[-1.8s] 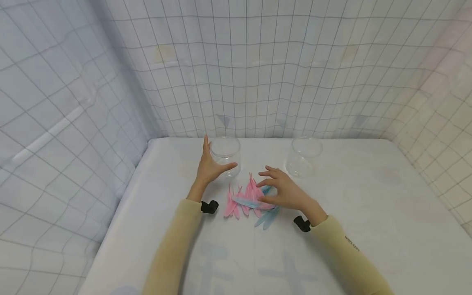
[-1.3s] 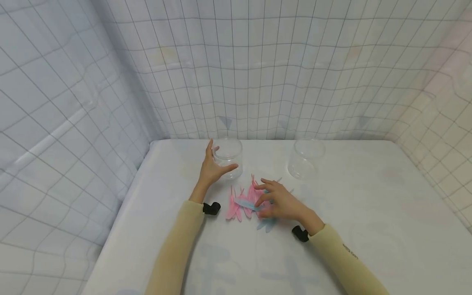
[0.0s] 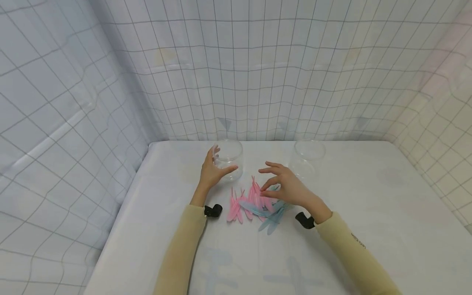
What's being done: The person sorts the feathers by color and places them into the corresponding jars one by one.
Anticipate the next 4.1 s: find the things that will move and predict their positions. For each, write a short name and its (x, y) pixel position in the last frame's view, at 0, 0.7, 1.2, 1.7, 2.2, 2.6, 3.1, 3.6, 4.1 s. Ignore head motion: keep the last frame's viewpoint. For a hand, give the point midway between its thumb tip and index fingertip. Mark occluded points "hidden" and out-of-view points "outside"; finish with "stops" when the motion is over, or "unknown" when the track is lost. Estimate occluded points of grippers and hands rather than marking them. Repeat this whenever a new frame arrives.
pink feather: (268, 201) (242, 148) (234, 161) hidden hidden hidden hidden hidden hidden
pink feather: (259, 194) (259, 194) (259, 194) (259, 194) (259, 194) (261, 195) (264, 195) (263, 187) (256, 165)
right hand: (254, 194) (237, 136) (227, 142) (243, 162) (247, 178) (247, 182) (247, 184) (247, 173) (247, 144)

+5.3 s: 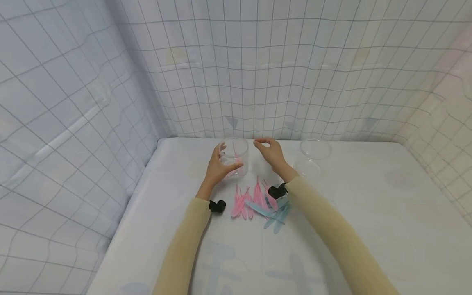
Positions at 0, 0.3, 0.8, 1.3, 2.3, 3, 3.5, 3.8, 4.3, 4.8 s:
pink feather: (270, 197) (270, 197) (270, 197) (270, 197) (272, 191) (256, 145) (243, 143) (240, 162) stops
right hand: (247, 142) (252, 154) (258, 174) (260, 185) (259, 177) (255, 130) (241, 132) (247, 141) (253, 172) (257, 191)

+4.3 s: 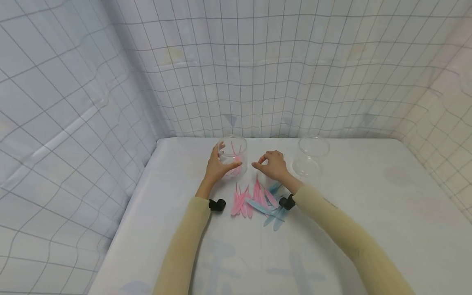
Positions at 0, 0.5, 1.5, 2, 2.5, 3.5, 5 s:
pink feather: (263, 197) (263, 197) (263, 197) (263, 184) (254, 150) (237, 151) hidden
right hand: (249, 165) (252, 184) (253, 186) (252, 168) (250, 136) (238, 128) (252, 181)

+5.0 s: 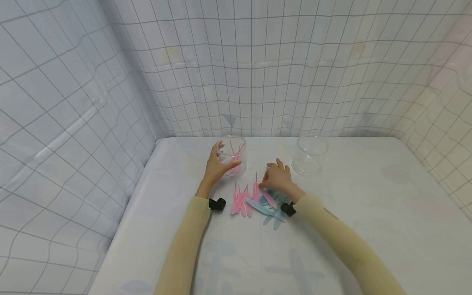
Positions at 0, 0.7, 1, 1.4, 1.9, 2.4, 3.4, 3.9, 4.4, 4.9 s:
pink feather: (268, 198) (269, 193) (269, 190) (269, 186) (251, 151) (240, 153) (240, 153) hidden hidden hidden
light blue feather: (260, 207) (260, 207) (260, 207) (260, 207) (260, 207) (260, 207) (260, 207) (260, 207) (269, 206) (273, 211)
right hand: (255, 186) (255, 188) (256, 188) (257, 171) (251, 137) (241, 131) (246, 168) (249, 177) stops

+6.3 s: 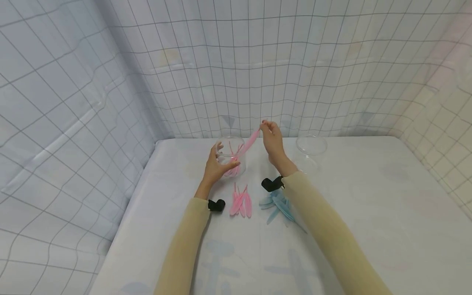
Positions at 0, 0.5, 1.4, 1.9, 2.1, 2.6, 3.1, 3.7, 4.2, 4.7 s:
pink feather: (249, 143) (243, 140) (237, 156) hidden hidden hidden hidden hidden hidden hidden
pink feather: (249, 205) (249, 205) (249, 205) (249, 205) (249, 205) (258, 204) (256, 196) (254, 186) (247, 149) (237, 152)
right hand: (254, 125) (247, 121) (241, 156) (241, 183) (242, 189) (245, 192) (245, 193) (248, 168) (250, 136) (242, 137)

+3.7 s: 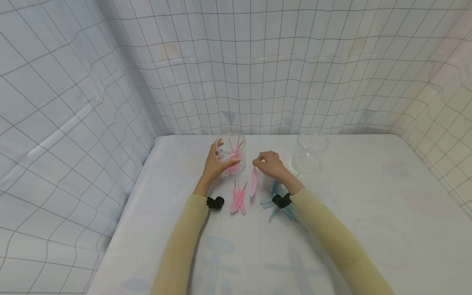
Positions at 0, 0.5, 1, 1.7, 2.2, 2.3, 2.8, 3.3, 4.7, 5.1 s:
pink feather: (254, 183) (247, 146) (237, 149) hidden hidden hidden hidden hidden hidden hidden
pink feather: (238, 200) (238, 200) (238, 200) (238, 200) (236, 201) (236, 201) (237, 200) (247, 192) (235, 155) hidden
right hand: (248, 165) (250, 133) (242, 134) (238, 175) (241, 187) (242, 189) (247, 195) (256, 189) (237, 149) (240, 172)

